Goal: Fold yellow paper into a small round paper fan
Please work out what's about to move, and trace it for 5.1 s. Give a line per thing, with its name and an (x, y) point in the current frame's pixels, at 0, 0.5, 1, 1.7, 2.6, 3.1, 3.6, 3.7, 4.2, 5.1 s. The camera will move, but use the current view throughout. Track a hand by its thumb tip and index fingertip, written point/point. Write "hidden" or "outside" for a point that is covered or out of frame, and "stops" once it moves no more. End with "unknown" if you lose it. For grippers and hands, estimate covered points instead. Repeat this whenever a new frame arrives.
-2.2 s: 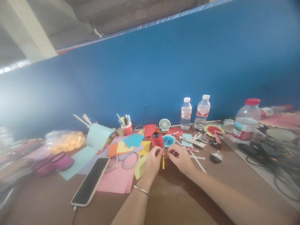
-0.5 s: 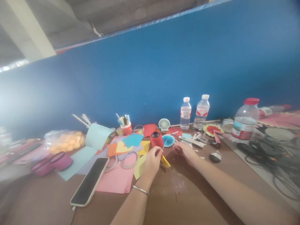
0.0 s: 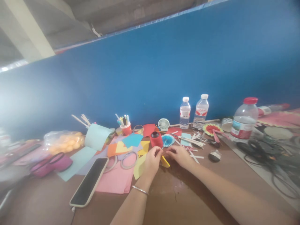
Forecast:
pleated yellow paper: (165, 162) (162, 161) (165, 158) (165, 156) (169, 153) (167, 155) (164, 157) (165, 158) (172, 160) (169, 155)
left hand: (161, 151)/(162, 153) (160, 150)/(161, 152) (157, 149)/(159, 152) (155, 148)/(157, 151) (154, 149)/(156, 151) (156, 147)/(158, 151) (161, 147)/(161, 150) (162, 147)/(162, 149) (172, 154)/(175, 154) (170, 149)/(169, 148)
right hand: (168, 152)/(167, 154) (170, 150)/(175, 157) (175, 151)/(179, 155) (176, 149)/(181, 154) (179, 146)/(182, 152) (175, 142)/(176, 148) (169, 148)/(168, 150) (168, 151)/(167, 150) (172, 141)/(174, 146) (175, 138)/(175, 144)

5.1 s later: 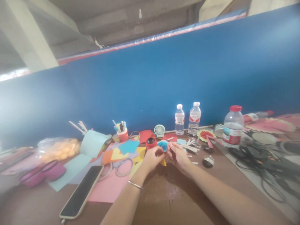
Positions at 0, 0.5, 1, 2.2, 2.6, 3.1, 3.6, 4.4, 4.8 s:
pleated yellow paper: (164, 161) (164, 163) (164, 167) (162, 159) (159, 156) (160, 157) (159, 157) (158, 159) (161, 161)
white-handled cutter: (189, 148) (189, 148) hidden (184, 140) (176, 150) stops
left hand: (165, 156)/(165, 154) (167, 156)/(167, 155) (168, 162)/(171, 158) (163, 154)/(163, 147) (159, 151)/(159, 144) (160, 152)/(160, 145) (160, 152)/(160, 146) (159, 153)/(161, 150) (160, 155)/(162, 153)
right hand: (170, 144)/(170, 150) (177, 139)/(177, 144) (180, 138)/(179, 140) (186, 142)/(184, 140) (177, 148)/(180, 150) (174, 149)/(178, 151) (173, 150)/(176, 149) (172, 154)/(177, 154) (174, 157)/(180, 157)

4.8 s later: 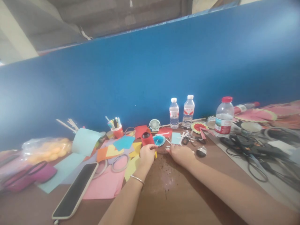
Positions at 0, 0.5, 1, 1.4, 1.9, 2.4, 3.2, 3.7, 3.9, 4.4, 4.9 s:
pleated yellow paper: (156, 154) (155, 154) (156, 152) (157, 153) (157, 155) (162, 154) (161, 150) (161, 150) (161, 151) (162, 152) (165, 149)
white-handled cutter: (169, 142) (169, 142) (170, 141) (170, 142) (171, 141) (186, 146) stops
left hand: (155, 149)/(157, 147) (155, 149)/(156, 147) (155, 147)/(156, 146) (158, 147)/(157, 141) (160, 148)/(155, 136) (159, 149)/(156, 137) (157, 145)/(158, 144) (158, 146)/(160, 147) (159, 146)/(161, 146) (161, 148)/(162, 147) (162, 149)/(162, 147)
right hand: (169, 150)/(174, 150) (169, 150)/(174, 150) (170, 148)/(175, 149) (173, 146)/(176, 146) (175, 143)/(172, 141) (165, 141)/(163, 142) (162, 149)/(161, 148) (163, 148)/(162, 146) (164, 148)/(161, 147) (164, 148)/(162, 148) (164, 151)/(162, 148)

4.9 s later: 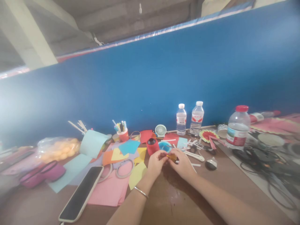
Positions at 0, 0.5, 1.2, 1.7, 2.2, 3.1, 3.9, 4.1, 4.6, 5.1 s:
pleated yellow paper: (172, 158) (171, 157) (170, 156) (168, 152) (166, 153) (167, 154) (171, 155) (171, 156) (169, 152) (165, 157)
left hand: (169, 157)/(168, 155) (166, 157)/(168, 158) (166, 156)/(166, 155) (166, 155)/(165, 157) (168, 156)/(167, 152) (169, 157)/(170, 154) (171, 159)/(168, 154) (168, 156)/(168, 155) (163, 153)/(163, 150) (146, 150)/(146, 148)
right hand: (171, 159)/(169, 157) (169, 160)/(167, 156) (171, 157)/(168, 155) (170, 154)/(170, 152) (170, 154)/(171, 153) (171, 153)/(169, 152) (172, 155)/(172, 155) (172, 156)/(172, 154) (177, 150)/(176, 146) (174, 155)/(173, 154)

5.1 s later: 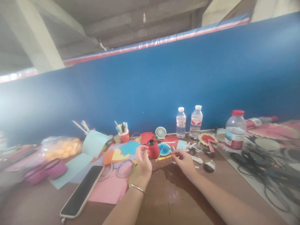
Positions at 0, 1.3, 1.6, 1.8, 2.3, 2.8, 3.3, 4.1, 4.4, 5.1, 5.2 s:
pleated yellow paper: (165, 157) (161, 168) (161, 169) (162, 170) (161, 170) (166, 172) stops
roll of white tape: (125, 169) (125, 169) (130, 162) (133, 157) (156, 146) (158, 152) (164, 160) (153, 159) stops
left hand: (147, 150)/(147, 148) (137, 159)/(140, 160) unknown
right hand: (173, 155)/(172, 155) (173, 169)/(167, 167) (173, 169)/(166, 163) (172, 168)/(167, 168) (169, 168)/(165, 168) (169, 160)/(167, 153) (169, 158)/(170, 161) (178, 151)/(184, 140) (164, 159)/(153, 155) (161, 163)/(154, 153) (162, 163)/(155, 154)

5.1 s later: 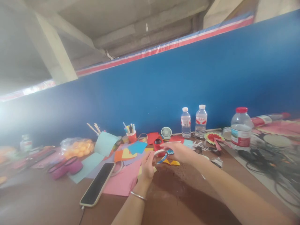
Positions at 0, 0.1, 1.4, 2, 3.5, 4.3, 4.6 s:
roll of white tape: (160, 156) (159, 156) (167, 154) (168, 154) (137, 165) stops
short strip of white tape: hidden hidden hidden hidden (164, 143) (161, 152) (162, 153)
right hand: (167, 158)/(161, 149) (168, 158)/(162, 150) (171, 156)/(168, 152) (170, 157)/(172, 157) (169, 147)/(171, 142) (170, 148)/(168, 146) (166, 151)/(164, 149)

